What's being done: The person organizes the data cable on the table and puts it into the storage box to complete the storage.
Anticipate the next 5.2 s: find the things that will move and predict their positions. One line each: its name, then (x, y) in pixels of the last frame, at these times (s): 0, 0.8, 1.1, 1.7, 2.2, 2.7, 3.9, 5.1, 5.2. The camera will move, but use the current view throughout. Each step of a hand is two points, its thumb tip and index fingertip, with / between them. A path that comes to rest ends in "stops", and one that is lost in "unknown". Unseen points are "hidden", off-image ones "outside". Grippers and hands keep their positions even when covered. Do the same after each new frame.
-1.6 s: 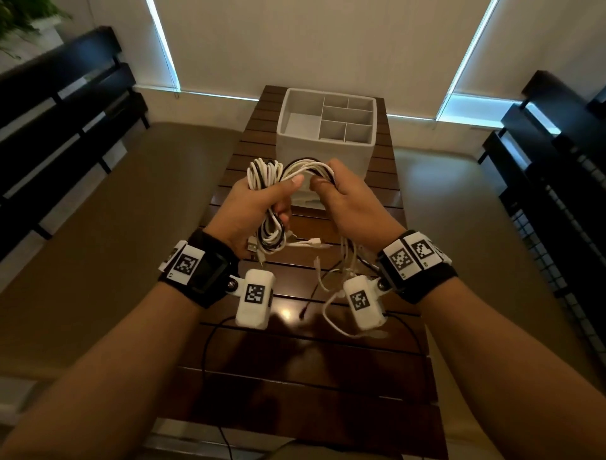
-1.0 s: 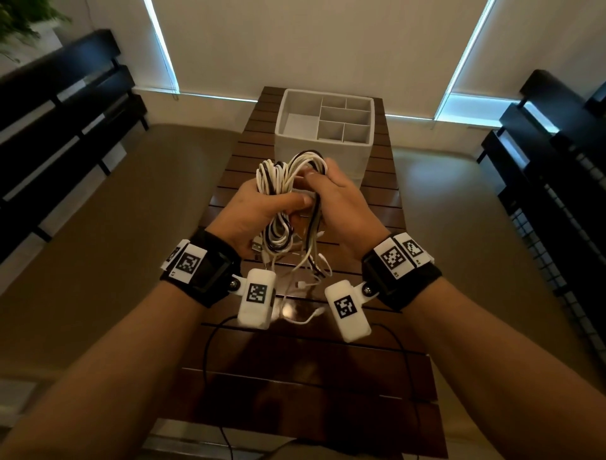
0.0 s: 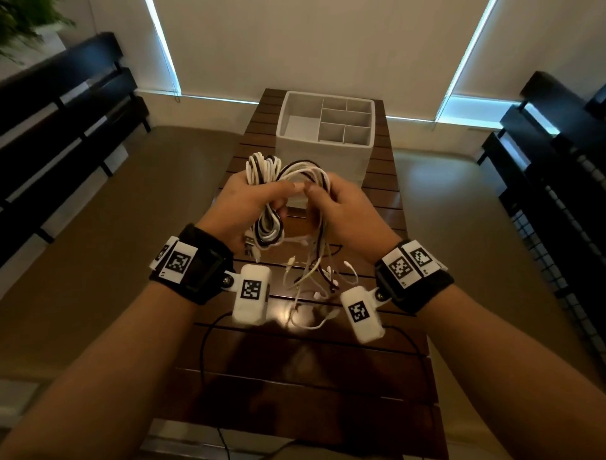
bundle of white and black cables: (275, 197) (271, 205) (269, 195) (278, 202) (280, 214) (269, 211) (317, 195) (319, 186) (318, 190)
left hand: (300, 187)/(287, 195) (292, 183)/(273, 199) (290, 175)/(269, 190) (289, 176)/(295, 180) (300, 207)/(301, 192) (298, 203)/(293, 205) (339, 189)/(342, 173) (336, 196)/(342, 173) (338, 197)/(343, 174)
right hand: (309, 183)/(304, 193) (290, 234)/(286, 247) (292, 220)/(284, 230) (296, 209)/(284, 200) (299, 210)/(302, 208) (306, 163)/(293, 146) (343, 171)/(323, 165) (317, 102)/(294, 149) (310, 108)/(294, 153)

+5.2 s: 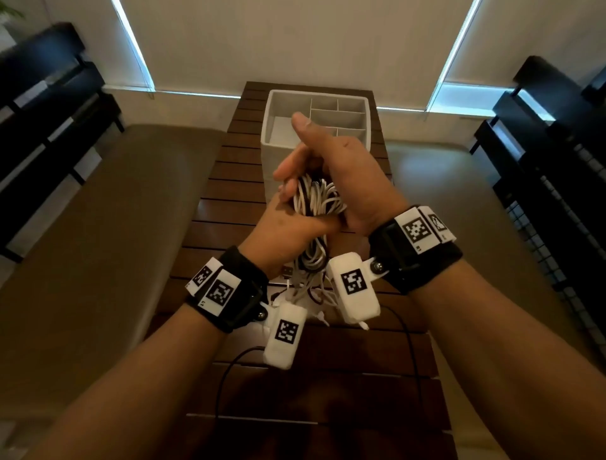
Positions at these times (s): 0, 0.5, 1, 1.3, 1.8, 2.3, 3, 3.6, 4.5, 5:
bundle of white and black cables: (313, 220) (317, 230) (294, 201) (290, 205) (287, 210) (249, 200) (263, 234) (280, 246) (258, 237) (275, 239)
left hand: (337, 224)/(341, 198) (332, 227)/(336, 225) (328, 190)/(322, 198) (325, 192)/(313, 200) (322, 200)/(305, 215) (282, 182)/(263, 196) (292, 233)/(290, 230) (313, 260)/(313, 229) (275, 237)/(287, 227) (296, 232)/(297, 228)
right hand: (299, 126)/(283, 179) (302, 135)/(297, 190) (278, 264)/(269, 235) (275, 266)/(270, 259) (267, 267)/(274, 277) (280, 283)/(297, 278) (305, 258)/(311, 256) (317, 233)/(331, 238) (305, 215)/(318, 227) (303, 204)/(315, 216)

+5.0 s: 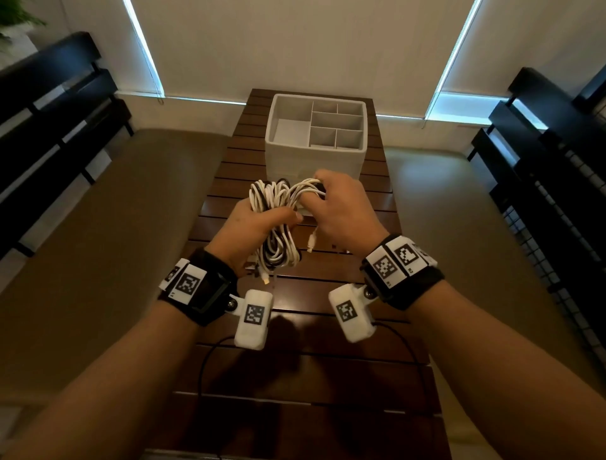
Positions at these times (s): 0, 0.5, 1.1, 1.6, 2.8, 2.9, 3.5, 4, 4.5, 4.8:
bundle of white and black cables: (276, 223) (274, 216) (285, 220) (284, 224) (278, 220) (291, 228) (317, 237) (292, 221) (294, 214) (303, 212)
left hand: (296, 217)/(297, 213) (295, 201)/(297, 199) (306, 202)/(310, 197) (308, 216)/(312, 205) (296, 215)/(300, 207) (311, 227)/(314, 213) (338, 243)/(340, 216) (314, 209)/(312, 199) (319, 206)/(317, 200) (328, 208)/(324, 202)
right hand: (303, 192)/(313, 202) (305, 189)/(306, 196) (301, 203)/(303, 202) (303, 222)/(315, 187) (326, 167)/(306, 175) (322, 146)/(290, 172) (294, 161)/(302, 208) (296, 182)/(299, 177) (283, 236)/(275, 215) (291, 262)/(288, 260)

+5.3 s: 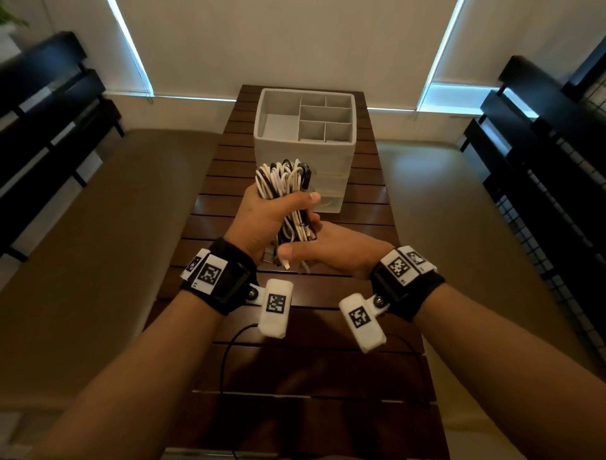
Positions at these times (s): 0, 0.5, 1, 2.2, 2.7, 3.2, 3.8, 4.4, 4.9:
bundle of white and black cables: (289, 204) (303, 232) (304, 234) (239, 165) (247, 189) (241, 230) (215, 178) (240, 185) (238, 189)
white storage box with compartments: (305, 148) (305, 148) (305, 148) (304, 145) (304, 158) (304, 189) stops
translucent plastic drawer: hidden hidden hidden (301, 170) (301, 170) (301, 170) (301, 170) (291, 231) (291, 247)
left hand: (312, 196)/(305, 197) (327, 235)/(330, 206) (326, 240)/(326, 222) (255, 156)/(254, 160) (267, 179)/(262, 181) (259, 217)/(251, 207) (241, 165)/(227, 162) (257, 173)/(230, 170) (260, 177)/(242, 177)
right hand: (276, 251)/(270, 245) (291, 142)/(276, 195) (289, 160)/(285, 197) (362, 141)/(354, 147) (358, 154)/(344, 158) (364, 191)/(350, 192) (311, 242)/(308, 245) (294, 239)/(288, 246) (284, 281)/(273, 290)

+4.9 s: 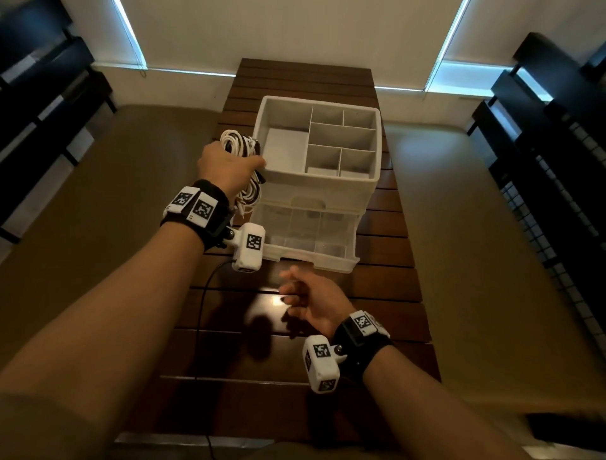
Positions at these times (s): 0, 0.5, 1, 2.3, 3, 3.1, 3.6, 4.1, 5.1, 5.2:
bundle of white and black cables: (243, 171) (264, 205) (282, 197) (303, 233) (304, 234) (304, 233) (304, 231) (308, 233) (300, 231) (299, 228)
translucent plastic drawer: (307, 237) (307, 237) (307, 237) (307, 237) (307, 237) (307, 237) (307, 237) (307, 237) (304, 226) (303, 223)
left hand: (268, 159)/(248, 158) (272, 179)/(272, 191) (291, 172)/(299, 186) (289, 229)/(293, 221) (291, 226)/(292, 227) (292, 227)/(286, 234) (288, 232)/(291, 226) (298, 230)/(305, 217) (263, 160)/(265, 145) (262, 160)/(263, 146)
right hand: (291, 269)/(280, 277) (269, 226)/(282, 183) (286, 220)/(291, 189) (319, 226)/(313, 229) (330, 233)/(306, 218) (329, 231)/(309, 218) (322, 225)/(318, 221) (330, 221)/(329, 231) (310, 260)/(299, 216) (310, 251)/(300, 212)

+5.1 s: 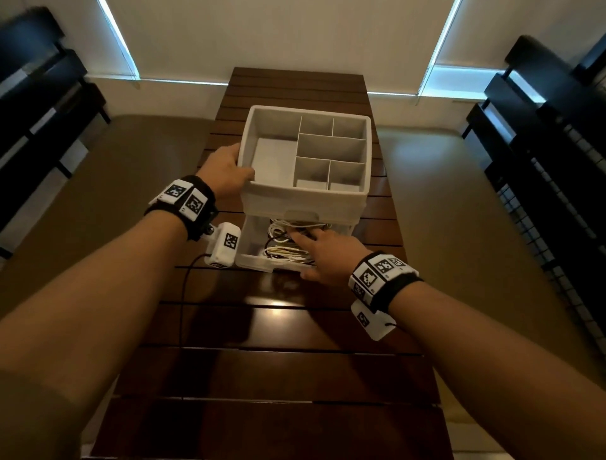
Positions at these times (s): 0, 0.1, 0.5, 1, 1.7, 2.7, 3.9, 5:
translucent plastic drawer: (289, 247) (289, 243) (290, 242) (291, 239) (299, 241) (297, 238) stops
left hand: (252, 174)/(254, 158) (251, 174)/(252, 159) (250, 171)/(245, 160) (251, 172)/(247, 159) (264, 236)/(247, 199) (283, 226)/(248, 207) (275, 225)/(247, 209) (253, 231)/(245, 213)
right hand: (302, 273)/(290, 229) (302, 264)/(291, 224) (321, 252)/(309, 231) (326, 247)/(320, 240) (332, 236)/(351, 211) (319, 232)/(347, 211) (297, 237)/(292, 227) (349, 236)/(352, 213)

